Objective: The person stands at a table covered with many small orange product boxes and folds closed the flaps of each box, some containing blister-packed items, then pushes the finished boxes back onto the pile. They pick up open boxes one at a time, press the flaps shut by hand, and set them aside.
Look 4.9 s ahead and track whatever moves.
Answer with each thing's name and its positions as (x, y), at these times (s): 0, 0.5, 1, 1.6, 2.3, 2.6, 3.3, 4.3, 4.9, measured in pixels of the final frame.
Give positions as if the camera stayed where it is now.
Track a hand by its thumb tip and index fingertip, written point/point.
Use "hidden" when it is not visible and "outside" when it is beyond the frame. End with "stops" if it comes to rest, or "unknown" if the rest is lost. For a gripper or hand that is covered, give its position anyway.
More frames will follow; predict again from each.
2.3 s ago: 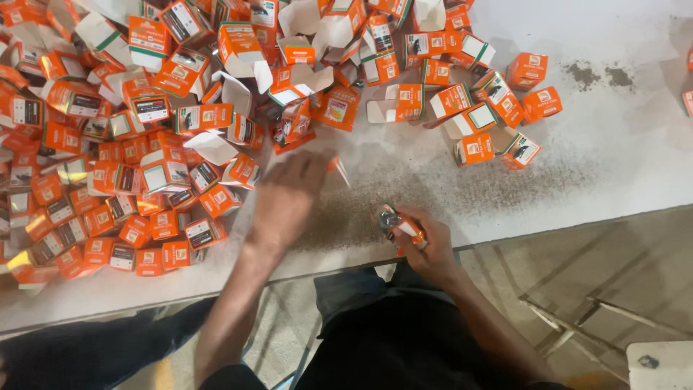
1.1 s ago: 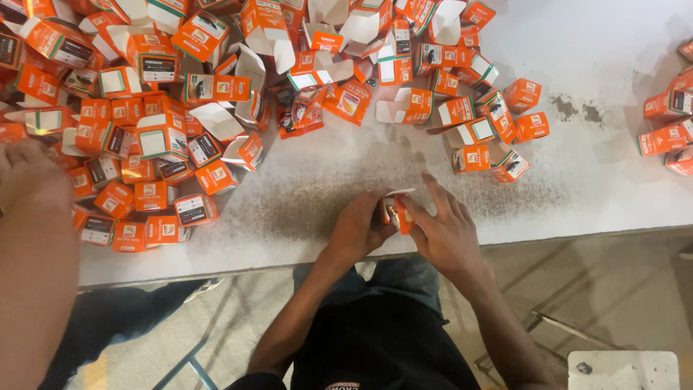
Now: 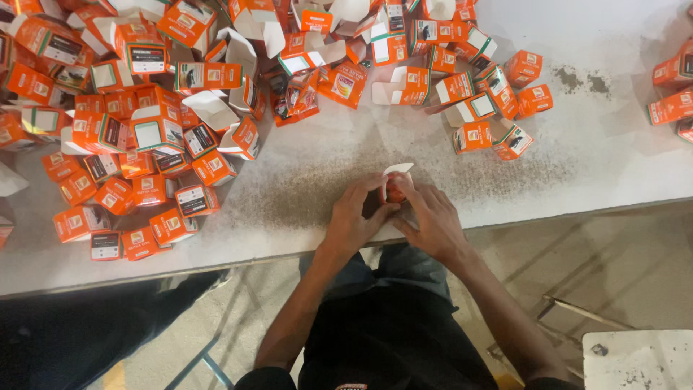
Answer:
small orange product box: (395, 186) (400, 182) (401, 187) (400, 187) (404, 187) (462, 114) stops
small orange product box: (240, 138) (240, 138) (240, 138) (240, 138) (240, 138) (240, 138) (341, 194) (392, 203) (386, 197)
orange plastic product packet: (297, 95) (297, 95) (297, 95) (297, 95) (297, 95) (297, 95) (440, 185) (398, 204) (388, 204)
left hand: (394, 207)/(381, 178) (393, 209)/(395, 183) (390, 205)/(397, 184) (397, 205)/(396, 195) (395, 219)/(398, 200) (267, 167)/(233, 139) (358, 193)/(345, 183) (403, 220)/(394, 181) (397, 224)/(381, 171)
right hand: (387, 218)/(398, 177) (397, 208)/(396, 188) (405, 203)/(414, 185) (408, 200)/(408, 191) (407, 203)/(410, 194) (407, 152)/(403, 131) (419, 178)/(432, 185) (403, 211)/(401, 193) (392, 214)/(385, 186)

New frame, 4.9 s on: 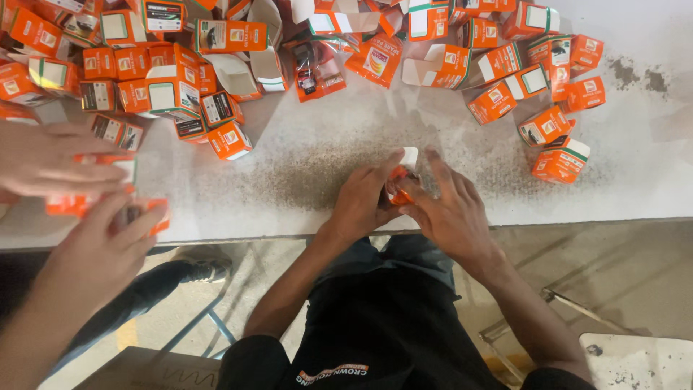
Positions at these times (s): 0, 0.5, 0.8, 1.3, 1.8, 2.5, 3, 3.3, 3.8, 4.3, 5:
small orange product box: (400, 182) (405, 187) (403, 188) (403, 190) (398, 194) (399, 197) (440, 160) (493, 130) stops
small orange product box: (269, 70) (269, 70) (269, 70) (269, 70) (269, 70) (269, 70) (269, 70) (269, 70) (330, 207) (382, 169) (380, 171)
orange plastic product packet: (316, 69) (316, 69) (316, 69) (316, 69) (316, 69) (316, 69) (316, 69) (316, 69) (354, 111) (394, 155) (386, 172)
left hand: (406, 211)/(397, 153) (409, 210)/(389, 168) (400, 212)/(401, 178) (393, 209)/(404, 189) (388, 204)/(391, 198) (391, 216)/(391, 204) (331, 149)/(333, 122) (278, 81)/(262, 50) (351, 205)/(337, 181) (388, 188)/(389, 119) (395, 191)/(390, 122)
right hand: (404, 201)/(401, 171) (397, 222)/(407, 182) (404, 213)/(416, 185) (396, 210)/(405, 197) (403, 214)/(402, 190) (402, 213)/(404, 206) (444, 179)/(442, 159) (370, 147)/(368, 118) (349, 147)/(344, 105) (405, 174)/(416, 162) (391, 175)/(395, 165)

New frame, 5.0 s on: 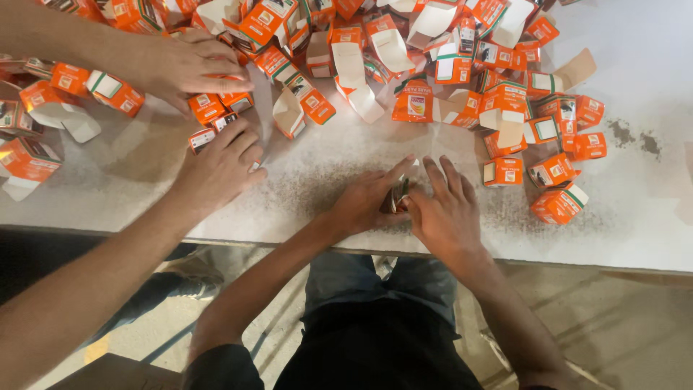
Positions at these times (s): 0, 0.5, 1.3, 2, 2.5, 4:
left hand: (408, 218)/(411, 153) (403, 220)/(403, 150) (394, 207)/(380, 166) (391, 205)/(400, 185) (387, 202)/(393, 196) (384, 215)/(390, 204)
right hand: (406, 203)/(410, 195) (401, 194)/(405, 178) (391, 215)/(414, 172) (402, 206)/(404, 190) (406, 204)/(408, 191) (402, 214)/(402, 205)

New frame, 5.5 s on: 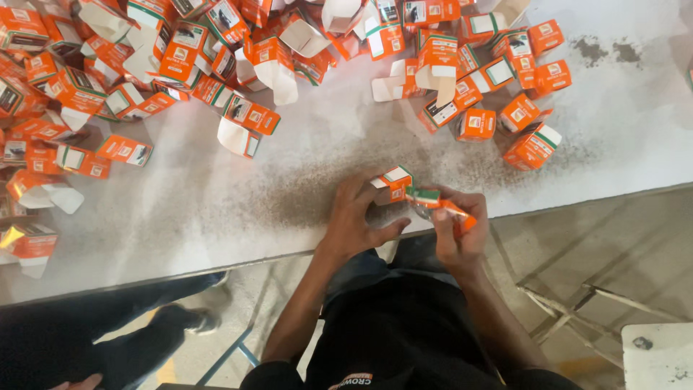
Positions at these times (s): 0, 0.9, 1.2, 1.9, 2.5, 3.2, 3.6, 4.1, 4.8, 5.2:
small orange product box: (392, 185) (396, 177) (387, 176) (405, 194) (395, 185) (398, 186) (397, 183) (396, 187) (394, 193) (395, 194)
orange plastic product packet: (444, 210) (406, 213) (428, 208) (412, 207) (395, 192) (397, 194) (395, 185) hidden hidden hidden
left hand: (399, 221)/(388, 183) (378, 189)/(391, 183) (395, 198)/(388, 165) (402, 212)/(409, 174) (399, 207)/(398, 167) (398, 209)/(395, 169) (397, 205)/(381, 171) (393, 211)/(393, 186) (390, 213)/(393, 194) (392, 219)/(389, 211)
right hand: (436, 216)/(445, 207) (405, 209)/(414, 168) (420, 202)/(418, 176) (411, 207)/(415, 190) (394, 205)/(396, 185) (395, 211)/(405, 179) (402, 199)/(422, 162) (403, 208)/(397, 188) (404, 207)/(403, 191) (406, 216)/(404, 206)

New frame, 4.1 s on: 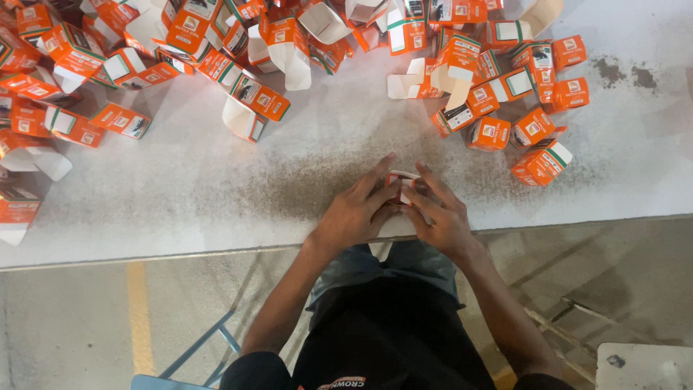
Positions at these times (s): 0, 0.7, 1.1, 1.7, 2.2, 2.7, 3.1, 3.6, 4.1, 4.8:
small orange product box: (402, 187) (400, 193) (402, 193) (458, 139) stops
small orange product box: (245, 119) (245, 119) (245, 119) (245, 119) (334, 202) (380, 151) (375, 149) (373, 140) stops
orange plastic product packet: hidden hidden hidden hidden (294, 51) (424, 168) (409, 129) (381, 140) (376, 138) (372, 143)
left hand: (395, 212)/(398, 187) (391, 213)/(397, 195) (393, 219)/(391, 211) (255, 135)/(240, 118) (357, 211)/(342, 190) (388, 181)/(389, 128) (389, 171)/(383, 111) (390, 166)/(383, 111) (389, 161)/(379, 113) (379, 166)/(373, 98)
right hand: (405, 209)/(402, 189) (406, 208)/(407, 193) (406, 217)/(406, 208) (387, 156)/(390, 135) (327, 80)/(321, 55) (414, 174)/(410, 145) (407, 140)/(415, 127) (382, 160)/(382, 140) (374, 154)/(376, 127) (370, 164)/(373, 129)

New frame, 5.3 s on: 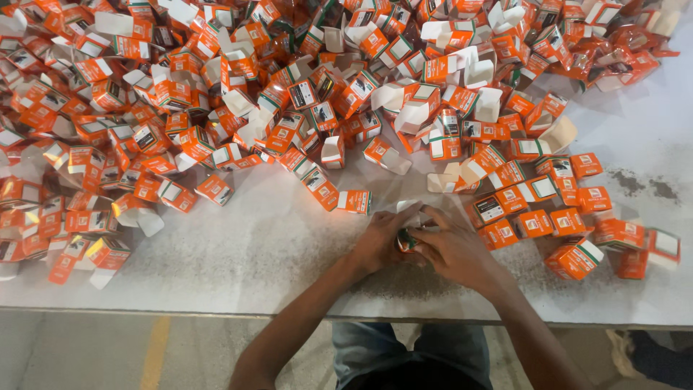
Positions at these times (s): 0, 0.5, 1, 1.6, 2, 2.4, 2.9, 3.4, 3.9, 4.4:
small orange product box: (409, 232) (411, 221) (404, 223) (397, 212) (410, 205) (407, 213) (407, 224) (410, 229) (412, 229) (411, 221)
left hand: (421, 265)/(419, 203) (415, 255)/(416, 205) (405, 251)/(408, 196) (400, 231)/(385, 209) (396, 226)/(403, 200) (402, 236)/(404, 207) (399, 239)/(396, 224) (404, 244)/(404, 231) (403, 249)/(406, 235) (401, 242)/(402, 226)
right hand: (416, 248)/(411, 233) (411, 242)/(418, 237) (396, 252)/(409, 223) (398, 236)/(405, 222) (409, 225)/(418, 203) (409, 233)/(410, 216) (416, 238)/(416, 215) (420, 237)/(417, 226) (421, 246)/(417, 230) (416, 241)/(417, 225)

